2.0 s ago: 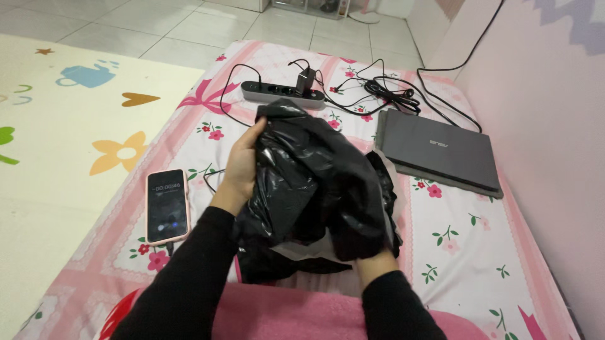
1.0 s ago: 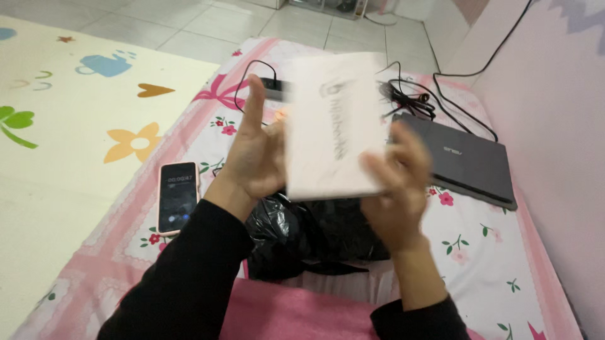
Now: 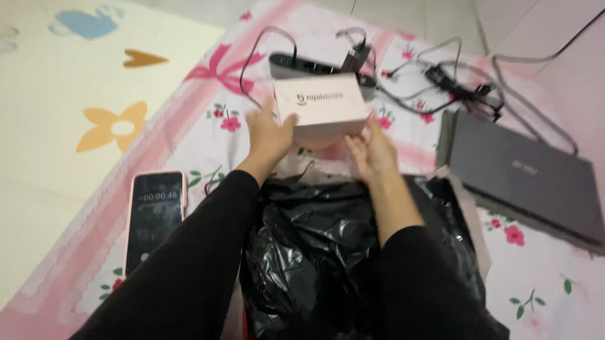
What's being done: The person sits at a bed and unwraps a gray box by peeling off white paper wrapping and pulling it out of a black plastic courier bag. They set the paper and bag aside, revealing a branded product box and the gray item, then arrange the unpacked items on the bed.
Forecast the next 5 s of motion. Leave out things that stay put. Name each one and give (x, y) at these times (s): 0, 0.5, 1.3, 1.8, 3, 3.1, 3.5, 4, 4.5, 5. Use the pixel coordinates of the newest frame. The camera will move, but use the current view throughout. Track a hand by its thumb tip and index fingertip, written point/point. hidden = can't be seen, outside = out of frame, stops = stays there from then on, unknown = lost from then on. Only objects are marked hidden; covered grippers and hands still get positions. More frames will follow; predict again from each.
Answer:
black plastic bag: (326, 255) (344, 226) (310, 187) (355, 255) (336, 262) (306, 273) (306, 273) (267, 281) (266, 264) (271, 264)
gray and black courier wrapping: (463, 227) (463, 227) (463, 227) (463, 227) (389, 265) (409, 264) (394, 242) (393, 239) (382, 213) (395, 225)
left hand: (296, 104)/(275, 85) (309, 152)/(293, 114) (181, 52)/(202, 42) (274, 187)/(263, 196) (412, 188)/(419, 150) (390, 180)/(391, 159) (368, 178)/(371, 180) (368, 206)/(369, 202) (370, 214)/(371, 187) (374, 223)/(367, 209)
right hand: (365, 97)/(356, 98) (384, 178)/(385, 166) (428, 149)/(413, 140) (428, 231)/(420, 231) (427, 185)/(430, 180) (422, 179)/(427, 175) (433, 168)/(436, 171) (465, 161)/(462, 171) (407, 201)/(402, 196) (440, 247)/(453, 259)

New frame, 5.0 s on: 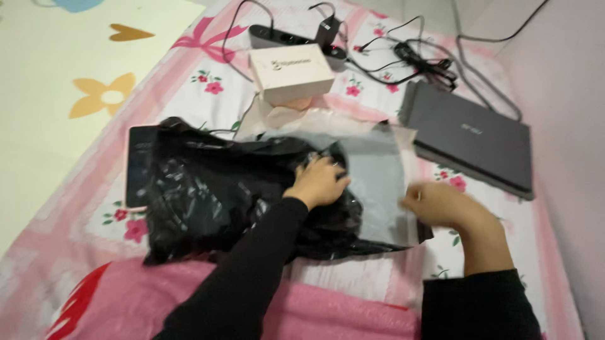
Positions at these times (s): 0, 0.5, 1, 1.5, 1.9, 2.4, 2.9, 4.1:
black plastic bag: (248, 194) (262, 187) (323, 191) (370, 187) (347, 195) (327, 168) (352, 195) (367, 156)
gray and black courier wrapping: (364, 184) (374, 174) (374, 174) (289, 194) (261, 190) (279, 151) (296, 169) (338, 205)
left hand: (346, 182)/(341, 172) (189, 133)/(169, 123) (249, 137)/(237, 133) (243, 165)/(237, 172) (257, 180)/(219, 187) (294, 180)/(295, 176) (334, 192)/(342, 194) (301, 181)/(294, 161)
right hand: (401, 201)/(412, 211) (338, 165)/(344, 159) (386, 167)/(415, 147) (331, 179)/(326, 178) (283, 203)/(282, 190) (317, 223)/(302, 178) (369, 257)/(323, 238) (397, 205)/(413, 204)

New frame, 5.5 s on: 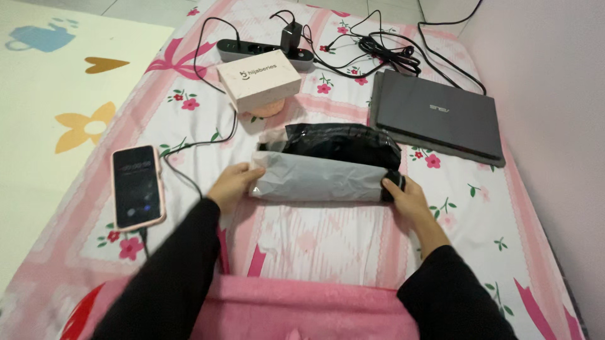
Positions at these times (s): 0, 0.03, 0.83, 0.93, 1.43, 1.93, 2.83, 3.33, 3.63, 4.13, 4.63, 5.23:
black plastic bag: (340, 144) (340, 144) (339, 146) (337, 149) (333, 160) hidden hidden hidden hidden hidden hidden hidden
gray and black courier wrapping: (321, 177) (322, 177) (320, 182) (319, 183) (315, 184) (315, 177) (338, 174) (329, 171) (330, 171) (333, 168) (324, 176) (306, 79)
left hand: (273, 166)/(277, 169) (267, 161)/(273, 165) (322, 197)/(312, 162) (321, 195)/(304, 158) (271, 201)/(285, 183) (326, 184)/(327, 156) (319, 216)/(308, 201) (310, 185)/(297, 171) (330, 198)/(323, 177) (327, 152)/(313, 158) (331, 164)/(314, 165) (252, 77)/(227, 93)
right hand: (380, 173)/(378, 174) (379, 167)/(377, 170) (326, 197)/(329, 178) (326, 210)/(327, 175) (370, 202)/(347, 185) (354, 175)/(374, 157) (336, 202)/(327, 198) (326, 222)/(316, 187) (326, 199)/(320, 178) (345, 146)/(350, 144) (328, 158)/(336, 159) (312, 56)/(299, 59)

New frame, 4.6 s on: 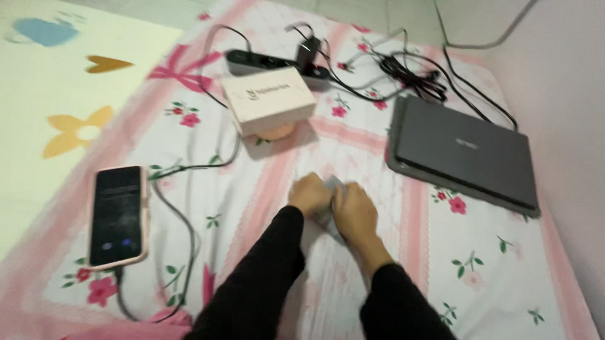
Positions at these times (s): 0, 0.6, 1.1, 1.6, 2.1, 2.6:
pale pink hijaberies box: (269, 100) (268, 95) (357, 208) (326, 246) stops
gray and black courier wrapping: (331, 203) (320, 100) (425, 216) (381, 192) (322, 199) (330, 176)
peach fluffy ball: (276, 131) (276, 131) (276, 131) (316, 161) (285, 179) hidden
left hand: (340, 191)/(321, 190) (261, 93)/(233, 106) (355, 234)/(347, 230) (325, 189)/(325, 137) (336, 210)/(338, 184) (320, 146)/(332, 127)
right hand: (337, 185)/(345, 185) (329, 75)/(314, 77) (414, 192)/(403, 199) (400, 183)/(385, 184) (344, 186)/(338, 184) (370, 182)/(362, 165)

